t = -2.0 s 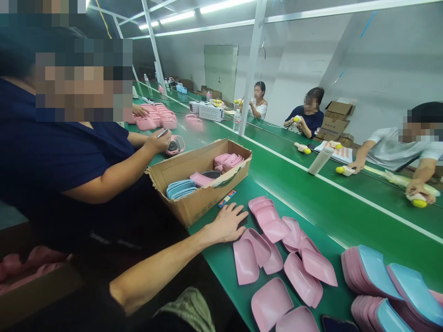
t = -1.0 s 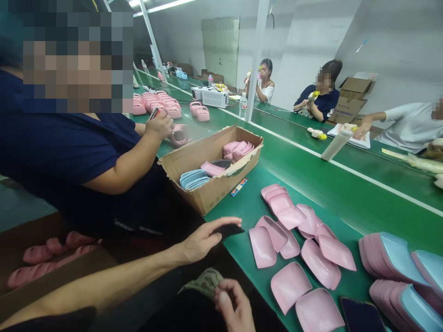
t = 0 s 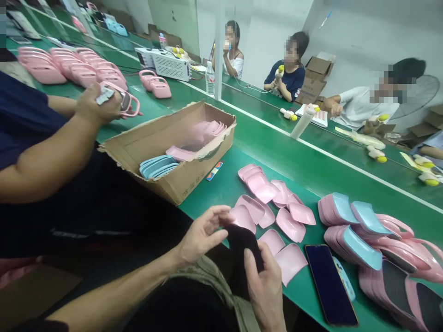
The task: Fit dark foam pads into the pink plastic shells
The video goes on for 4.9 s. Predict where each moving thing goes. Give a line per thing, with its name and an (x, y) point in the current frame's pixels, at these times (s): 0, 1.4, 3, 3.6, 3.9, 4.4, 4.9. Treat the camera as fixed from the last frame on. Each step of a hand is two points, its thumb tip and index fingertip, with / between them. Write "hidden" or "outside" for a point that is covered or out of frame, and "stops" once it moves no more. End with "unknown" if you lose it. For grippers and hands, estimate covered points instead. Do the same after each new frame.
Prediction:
stack of dark foam pads: (242, 249) (231, 229) (271, 259) (264, 247) (265, 249) (263, 251) (267, 253)
dark foam pad: hidden hidden (294, 277) (287, 262) (289, 260) stops
left hand: (227, 233)/(230, 212) (224, 222)/(222, 218) (284, 251)/(280, 258) (277, 239)/(276, 253) (276, 240)/(276, 251) (278, 243)/(279, 250) (280, 245)/(275, 249)
right hand: (248, 249)/(243, 244) (240, 234)/(245, 222) (303, 275)/(299, 292) (295, 256)/(300, 273) (302, 257)/(302, 267) (302, 251)/(301, 253) (299, 252)/(299, 259)

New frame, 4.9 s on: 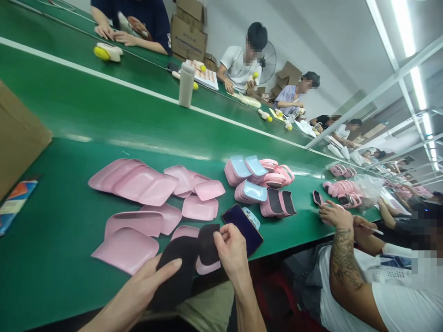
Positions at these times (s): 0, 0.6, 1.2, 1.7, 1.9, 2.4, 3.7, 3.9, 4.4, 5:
stack of dark foam pads: (174, 272) (168, 278) (167, 277) (165, 279) (166, 280) (167, 284) (104, 290) (83, 291) (117, 295) (138, 292)
pink plastic shell: (207, 256) (203, 270) (204, 262) (201, 264) (202, 265) (203, 266) (156, 263) (142, 261) (161, 273) hidden
pink plastic shell: (186, 235) (186, 235) (186, 235) (186, 235) (186, 235) (186, 235) (186, 235) (183, 255) (186, 270) (170, 276)
dark foam pad: (209, 244) (203, 260) (203, 261) (201, 261) (202, 263) (203, 264) (156, 261) (142, 259) (161, 271) hidden
left hand: (186, 253)/(189, 253) (169, 256)/(189, 258) (167, 258)/(189, 259) (165, 259)/(185, 261) (165, 258)/(185, 260) (166, 263)/(184, 263) (106, 266)/(129, 259) (82, 269)/(106, 256) (112, 274)/(143, 268) (136, 270)/(163, 269)
right hand: (217, 232)/(219, 237) (207, 243)/(208, 242) (202, 250)/(199, 241) (200, 254)/(197, 241) (194, 262)/(195, 244) (189, 261)/(196, 244) (201, 240)/(204, 249) (194, 245)/(199, 257) (200, 248)/(210, 259) (191, 252)/(202, 264)

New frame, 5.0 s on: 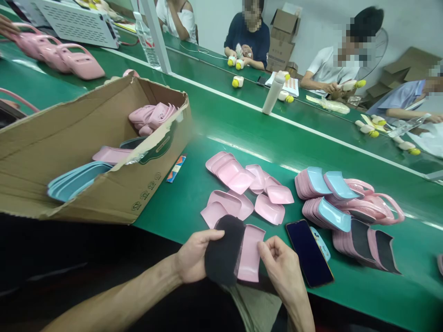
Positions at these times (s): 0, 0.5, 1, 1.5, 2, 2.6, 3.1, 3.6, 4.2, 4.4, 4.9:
stack of dark foam pads: (224, 250) (223, 244) (243, 254) (238, 252) (231, 257) (229, 253) (231, 255) (231, 257) (230, 256) (228, 255) (225, 255)
pink plastic shell: (251, 254) (256, 250) (264, 245) stops
dark foam pad: hidden hidden hidden (255, 257) (259, 250) stops
left hand: (225, 234)/(239, 243) (229, 231)/(236, 234) (252, 245)/(253, 241) (245, 235)/(249, 236) (238, 239)/(241, 243) (234, 237)/(239, 239) (235, 239)/(241, 240) (234, 241)/(240, 243) (233, 241)/(241, 242) (230, 240)/(238, 240) (228, 238)/(236, 241)
right hand: (259, 242)/(265, 258) (265, 241)/(270, 259) (256, 251)/(263, 265) (266, 246)/(265, 259) (264, 239)/(268, 253) (260, 254)/(259, 240) (258, 254)/(257, 241) (258, 257)/(253, 244) (266, 243)/(264, 238) (277, 226)/(276, 237) (287, 223)/(285, 238)

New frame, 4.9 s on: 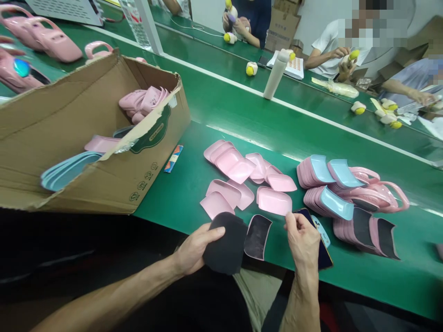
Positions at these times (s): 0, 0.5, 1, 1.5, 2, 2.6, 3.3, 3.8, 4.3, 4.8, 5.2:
stack of dark foam pads: (225, 243) (228, 247) (231, 246) (235, 241) (232, 238) (230, 241) stops
pink plastic shell: (274, 201) (261, 239) (259, 237) (260, 241) stops
pink plastic shell: hidden (270, 197) (270, 197) (270, 197) (270, 197) (270, 197) (270, 197) (270, 197) (270, 197) (270, 197) (286, 209)
dark foam pad: hidden hidden hidden (246, 244) (259, 243) (259, 237) stops
left hand: (227, 227)/(236, 230) (229, 231)/(239, 233) (233, 232)/(240, 235) (239, 228)/(244, 228) (237, 225)/(241, 225) (236, 229)/(241, 231) (236, 231)/(241, 233) (235, 231)/(240, 232) stops
right hand: (288, 212)/(285, 226) (274, 223)/(277, 235) (266, 230)/(271, 244) (257, 239)/(261, 249) (265, 233)/(270, 247) (264, 229)/(271, 244) (260, 242)/(273, 248) (259, 243)/(257, 228) (265, 237)/(262, 225) (275, 215)/(276, 208) (297, 217)/(296, 221)

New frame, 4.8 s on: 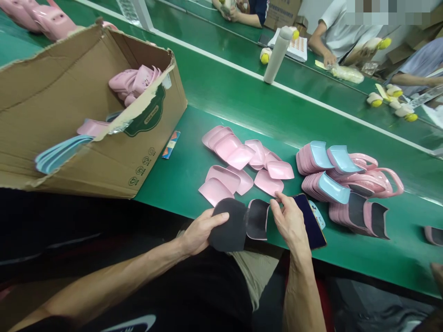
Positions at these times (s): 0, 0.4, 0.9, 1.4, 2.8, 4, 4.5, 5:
pink plastic shell: (269, 184) (284, 193) (281, 202) (278, 231) (259, 219) stops
left hand: (232, 213)/(237, 216) (231, 213)/(237, 216) (232, 214)/(238, 214) (232, 212)/(237, 213) (233, 213)/(238, 216) (235, 208)/(239, 208) stops
right hand: (273, 200)/(274, 193) (294, 201)/(293, 205) (294, 213)/(298, 212) (276, 210)/(275, 209) (263, 216)/(269, 229) (264, 213)/(267, 226) (264, 215)/(270, 220) (261, 222)/(261, 212)

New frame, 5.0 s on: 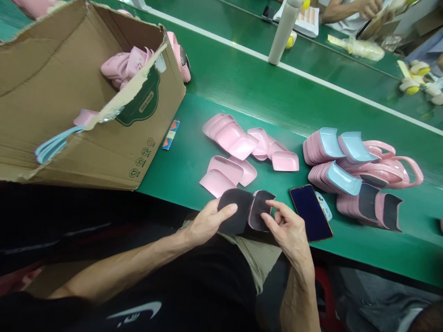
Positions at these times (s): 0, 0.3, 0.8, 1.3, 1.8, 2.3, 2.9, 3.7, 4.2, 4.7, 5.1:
stack of dark foam pads: (235, 211) (234, 212) (214, 204) (185, 178) (200, 186) (232, 216) (235, 211) (235, 204) (240, 208) stops
pink plastic shell: (217, 184) (217, 184) (217, 184) (217, 184) (210, 194) (262, 210) (266, 212) (262, 212) stops
dark foam pad: hidden hidden hidden hidden hidden hidden hidden hidden (249, 217) (264, 211) (263, 211)
left hand: (238, 204)/(243, 201) (237, 206)/(243, 203) (219, 196)/(225, 197) (191, 173)/(189, 177) (206, 183)/(203, 184) (235, 204)/(236, 213) (238, 201)/(244, 208) (241, 195)/(245, 201) (248, 203)/(248, 206) (243, 196)/(246, 200) (245, 199)/(247, 204)
right hand: (264, 214)/(264, 204) (262, 218)/(261, 208) (266, 212)/(265, 208) (262, 203)/(260, 201) (279, 207)/(277, 207) (254, 220)/(263, 211) (272, 203)/(274, 193) (274, 201)/(277, 195) (258, 209)/(260, 219) (270, 205)/(274, 216) (268, 204)/(275, 215)

